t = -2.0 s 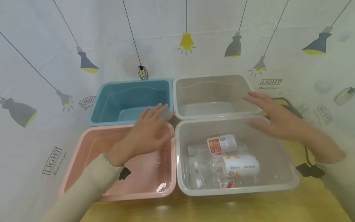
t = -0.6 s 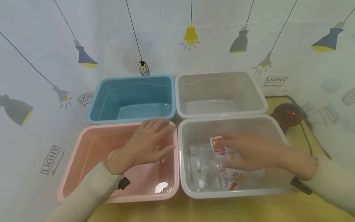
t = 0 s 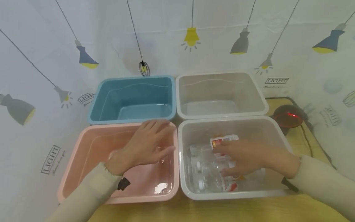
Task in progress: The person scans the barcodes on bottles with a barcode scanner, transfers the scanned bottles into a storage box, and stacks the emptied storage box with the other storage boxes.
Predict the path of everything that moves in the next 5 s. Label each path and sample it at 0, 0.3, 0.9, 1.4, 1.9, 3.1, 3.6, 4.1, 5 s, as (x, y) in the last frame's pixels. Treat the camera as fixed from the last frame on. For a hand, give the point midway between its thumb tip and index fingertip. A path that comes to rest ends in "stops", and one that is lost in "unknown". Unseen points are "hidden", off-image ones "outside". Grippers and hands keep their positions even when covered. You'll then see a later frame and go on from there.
clear bottle with white and orange label: (233, 166) (233, 167) (234, 164) (237, 146) (257, 133) (309, 124) (312, 123) (303, 129) (300, 126)
right hand: (216, 161) (216, 163) (220, 160) (228, 143) (251, 132) (300, 116) (305, 118) (292, 123) (295, 116)

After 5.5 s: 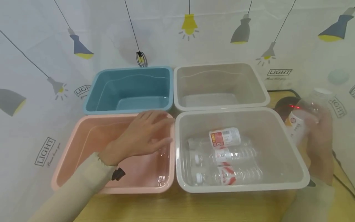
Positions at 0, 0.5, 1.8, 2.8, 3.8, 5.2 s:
clear bottle with white and orange label: (305, 117) (307, 116) (310, 117) (305, 115) (298, 115) (307, 116)
right hand: (304, 109) (302, 109) (303, 109) (301, 109) (285, 113) (301, 110)

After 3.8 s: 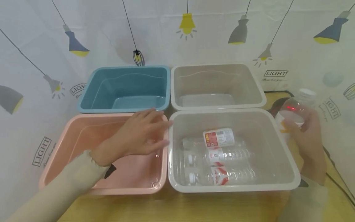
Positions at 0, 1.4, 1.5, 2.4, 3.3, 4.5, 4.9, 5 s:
clear bottle with white and orange label: (294, 115) (303, 116) (302, 116) (299, 114) (303, 113) (304, 116) stops
right hand: (282, 113) (297, 111) (297, 111) (292, 111) (297, 109) (298, 109) (304, 107) (303, 107)

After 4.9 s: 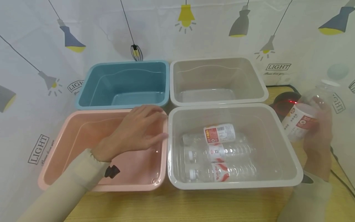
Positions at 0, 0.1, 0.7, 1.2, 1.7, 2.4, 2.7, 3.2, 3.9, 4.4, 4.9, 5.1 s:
right hand: (308, 102) (307, 102) (303, 102) (301, 104) (299, 104) (303, 102) (302, 102) (306, 105) (304, 104) unknown

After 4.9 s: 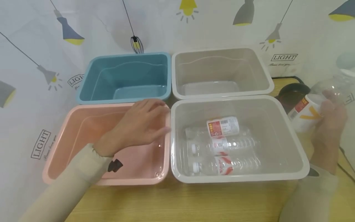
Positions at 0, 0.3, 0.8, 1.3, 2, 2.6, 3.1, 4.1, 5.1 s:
clear bottle with white and orange label: (320, 104) (320, 104) (320, 106) (320, 104) (316, 101) (312, 100) (309, 96) (284, 66) (225, 58)

